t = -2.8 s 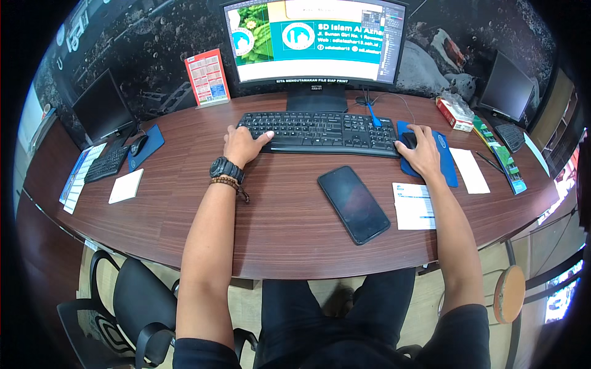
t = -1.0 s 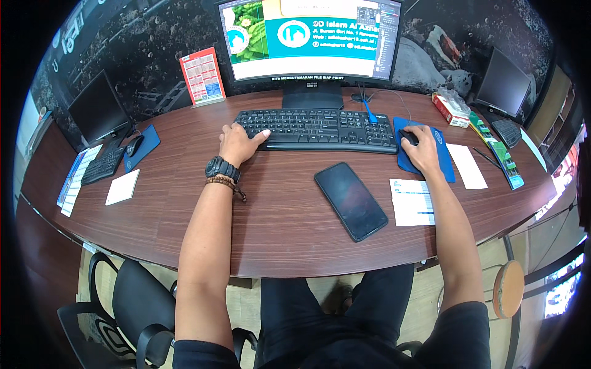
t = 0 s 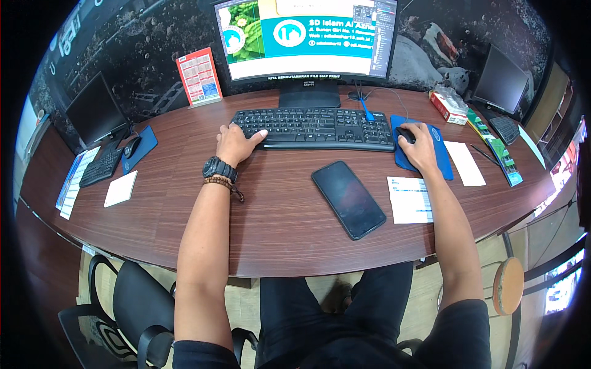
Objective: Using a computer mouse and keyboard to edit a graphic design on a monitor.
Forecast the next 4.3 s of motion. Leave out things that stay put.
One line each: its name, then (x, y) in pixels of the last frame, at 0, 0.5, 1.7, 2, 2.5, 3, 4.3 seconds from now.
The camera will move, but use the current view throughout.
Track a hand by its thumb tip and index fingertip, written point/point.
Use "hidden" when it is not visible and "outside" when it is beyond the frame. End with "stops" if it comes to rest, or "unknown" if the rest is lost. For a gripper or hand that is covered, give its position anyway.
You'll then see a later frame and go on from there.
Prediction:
left hand: (265, 134)/(234, 132) (285, 136)/(259, 121) (265, 130)/(239, 138) (266, 130)/(240, 138) (268, 131)/(234, 127) (274, 141)/(239, 128) (276, 141)/(241, 127)

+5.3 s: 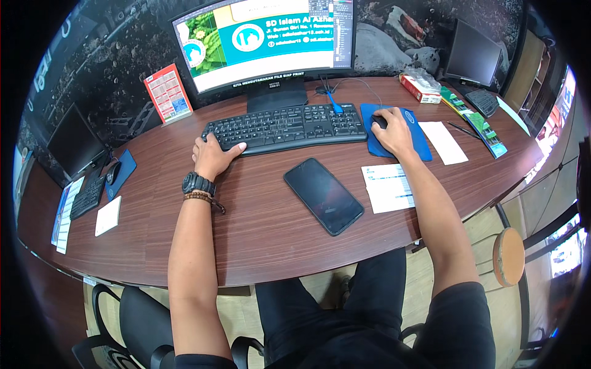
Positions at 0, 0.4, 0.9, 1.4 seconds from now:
left hand: (244, 147)/(209, 137) (244, 146)/(210, 135) (245, 135)/(221, 132) (246, 135)/(214, 122)

